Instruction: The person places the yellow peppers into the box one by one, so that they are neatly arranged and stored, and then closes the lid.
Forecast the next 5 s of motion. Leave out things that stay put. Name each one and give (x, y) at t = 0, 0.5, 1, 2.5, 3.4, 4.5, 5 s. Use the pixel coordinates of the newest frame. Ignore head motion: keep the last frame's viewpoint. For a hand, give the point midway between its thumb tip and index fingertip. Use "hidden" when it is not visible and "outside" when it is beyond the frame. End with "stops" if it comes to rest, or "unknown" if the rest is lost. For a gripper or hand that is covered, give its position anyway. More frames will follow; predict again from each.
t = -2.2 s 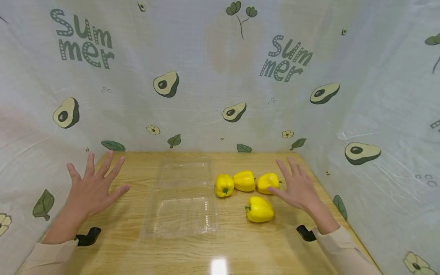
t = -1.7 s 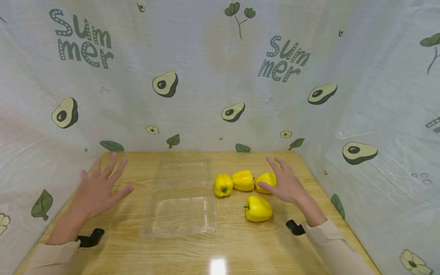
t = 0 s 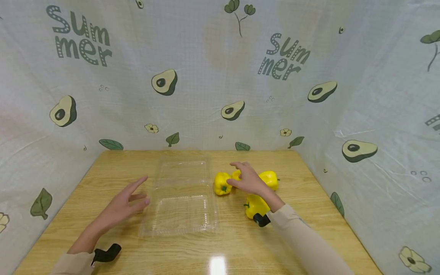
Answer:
yellow bell pepper: (223, 183) (223, 183) (223, 183) (221, 186) (221, 187) (213, 179) (199, 183)
left hand: (146, 190) (148, 196) (150, 205) (145, 214) stops
right hand: (229, 173) (223, 176) (220, 179) (219, 185) (222, 189) (214, 182) (199, 187)

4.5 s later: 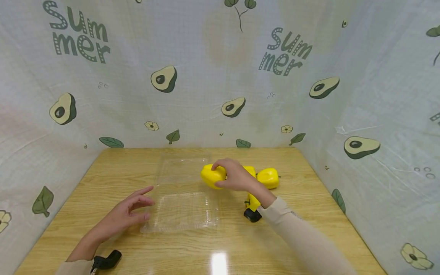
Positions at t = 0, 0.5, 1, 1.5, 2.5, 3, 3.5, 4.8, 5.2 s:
yellow bell pepper: (214, 176) (200, 181) (189, 186) (181, 191) (172, 195) stops
right hand: (214, 180) (200, 185) (189, 191) (181, 195) (170, 199) (169, 201) (168, 200) (196, 195) (221, 196)

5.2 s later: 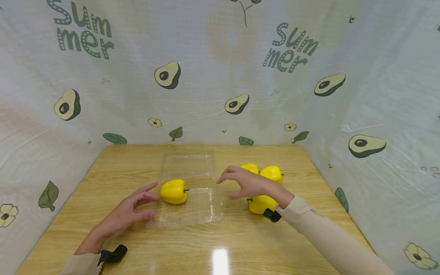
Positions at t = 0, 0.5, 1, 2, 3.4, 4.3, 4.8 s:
yellow bell pepper: (262, 203) (262, 203) (262, 203) (260, 203) (257, 205) (256, 205) (248, 198)
right hand: (223, 194) (247, 199) (261, 206) (261, 206) (257, 208) (259, 206) (250, 199)

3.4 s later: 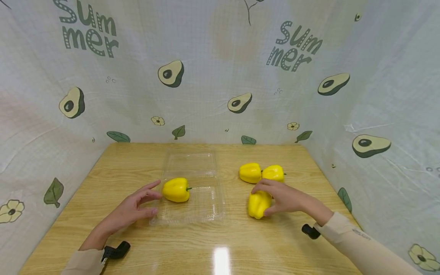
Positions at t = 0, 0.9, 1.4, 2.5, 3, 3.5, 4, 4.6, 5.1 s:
yellow bell pepper: (260, 204) (259, 204) (251, 197) (213, 189) (201, 196) (193, 202) (183, 208) (176, 209) (172, 211)
right hand: (260, 207) (261, 205) (252, 198) (212, 192) (199, 198) (191, 204) (181, 210) (172, 212) (169, 214)

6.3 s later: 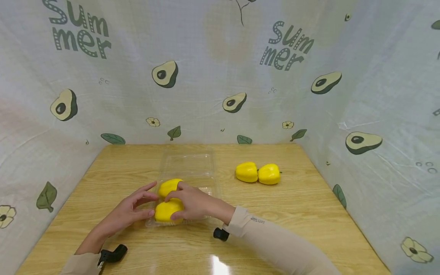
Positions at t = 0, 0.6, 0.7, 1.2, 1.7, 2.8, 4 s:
right hand: (166, 214) (166, 214) (166, 214) (170, 210) (197, 190) (246, 171) (247, 174)

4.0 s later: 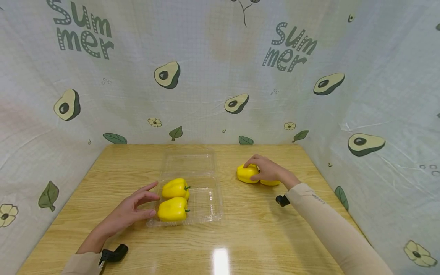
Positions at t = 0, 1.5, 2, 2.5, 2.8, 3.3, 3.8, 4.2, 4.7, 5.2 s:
yellow bell pepper: (248, 173) (228, 172) (214, 175) (204, 180) (202, 183) (201, 185) (201, 187) stops
right hand: (249, 175) (229, 175) (215, 179) (204, 184) (202, 186) (201, 188) (201, 190) (200, 192) stops

